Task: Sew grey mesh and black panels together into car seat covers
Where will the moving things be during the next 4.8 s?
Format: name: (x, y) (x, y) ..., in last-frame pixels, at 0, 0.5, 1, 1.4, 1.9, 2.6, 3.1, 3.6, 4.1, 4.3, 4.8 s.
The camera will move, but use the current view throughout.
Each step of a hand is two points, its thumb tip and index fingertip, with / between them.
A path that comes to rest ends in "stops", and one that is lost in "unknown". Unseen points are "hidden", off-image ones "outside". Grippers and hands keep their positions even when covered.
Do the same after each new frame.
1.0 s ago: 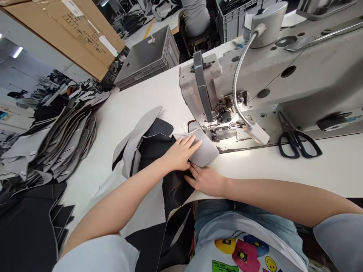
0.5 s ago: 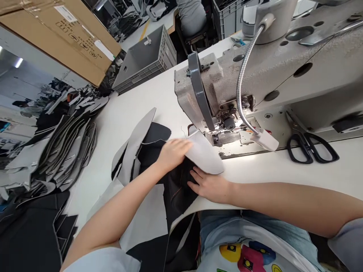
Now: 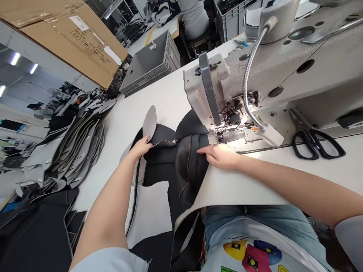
black seat cover panel assembly: (179, 170) (179, 173) (184, 200) (183, 199) (185, 196) (196, 190) (198, 189) (201, 198) (205, 197) (202, 187) (189, 159)
grey mesh panel with white flaps: (138, 174) (138, 189) (141, 192) (142, 188) (147, 183) (162, 175) (166, 173) (165, 178) (168, 173) (170, 168) (178, 180)
left hand: (151, 144)/(148, 135) (159, 137)/(155, 125) (196, 173)/(197, 156) (198, 172)/(200, 151) (198, 164)/(207, 146) (213, 161)/(221, 141) (215, 159)/(223, 139) (220, 161)/(223, 145) (222, 155)/(225, 144) (215, 149)/(215, 135) (220, 166)/(224, 155)
right hand: (205, 160)/(197, 158) (199, 159)/(203, 158) (204, 170)/(208, 166) (200, 156)/(198, 147) (211, 183)/(202, 180) (225, 180)/(215, 175) (226, 178)/(217, 173) (225, 189)/(220, 187) (228, 182)/(220, 177) (226, 173)/(217, 169) (227, 192)/(221, 185)

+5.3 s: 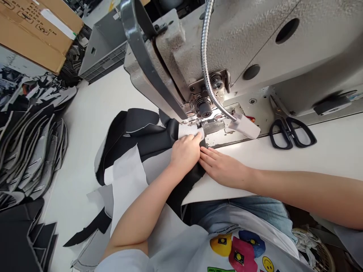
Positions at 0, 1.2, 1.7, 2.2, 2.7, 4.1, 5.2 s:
black seat cover panel assembly: (159, 147) hidden (165, 215) (151, 213) (151, 214) (166, 218) (168, 214)
grey mesh panel with white flaps: (142, 174) (160, 194) (134, 179) (104, 163) (109, 172) (157, 187) (160, 185)
left hand: (195, 142)/(200, 134) (165, 166)/(170, 147) unknown

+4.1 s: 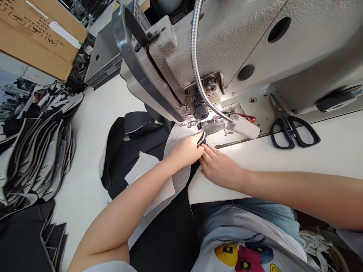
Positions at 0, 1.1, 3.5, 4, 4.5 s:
black seat cover panel assembly: (167, 219) (169, 215) hidden (189, 197) (181, 208)
grey mesh panel with white flaps: (159, 189) (161, 186) (162, 184) (145, 190) (133, 179)
left hand: (198, 146)/(203, 134) (197, 144)/(200, 131) (161, 134)/(165, 130) (177, 140)/(180, 132) (192, 148)/(197, 145)

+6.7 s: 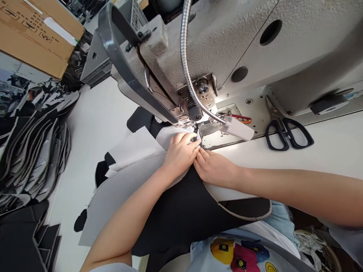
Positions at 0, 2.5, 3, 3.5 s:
black seat cover panel assembly: (184, 212) (192, 209) (204, 208) (212, 211)
grey mesh panel with white flaps: (128, 185) (130, 198) (147, 199) (153, 202)
left hand: (196, 146)/(200, 141) (178, 147)/(183, 143) (190, 159)/(195, 142) (193, 156)/(196, 140)
right hand: (199, 163)/(192, 154) (181, 158)/(178, 162) (208, 176)/(194, 177) (208, 174)/(199, 176)

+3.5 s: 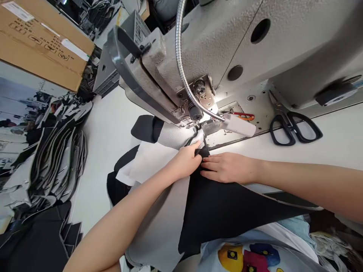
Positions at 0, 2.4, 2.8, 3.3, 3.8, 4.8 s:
black seat cover panel assembly: (218, 208) (227, 188) (227, 187) (230, 185) (193, 204) hidden
grey mesh panel with white flaps: (162, 200) (165, 191) (165, 190) (169, 181) (159, 171) hidden
left hand: (197, 155)/(200, 139) (198, 152)/(200, 136) (196, 150)/(200, 138) (198, 143)/(202, 131) (182, 150)/(196, 134) unknown
right hand: (212, 172)/(205, 175) (223, 152)/(208, 156) (227, 148)/(212, 151) (223, 142)/(208, 146) (218, 166)/(198, 167) (255, 190)/(235, 184)

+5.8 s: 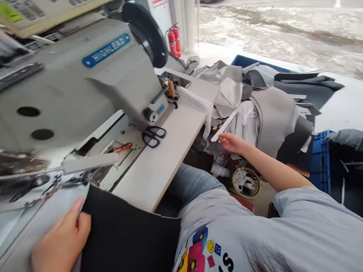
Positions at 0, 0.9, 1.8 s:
black seat cover panel assembly: (128, 238) outside (70, 271)
grey mesh panel with white flaps: (37, 227) outside outside
white strip with black edge: (225, 125) (150, 222) (142, 201)
left hand: (83, 214)/(80, 192) (127, 200)/(135, 196) (125, 266)/outside
right hand: (217, 132)/(216, 138) (146, 217)/(121, 213) (142, 215)/(106, 210)

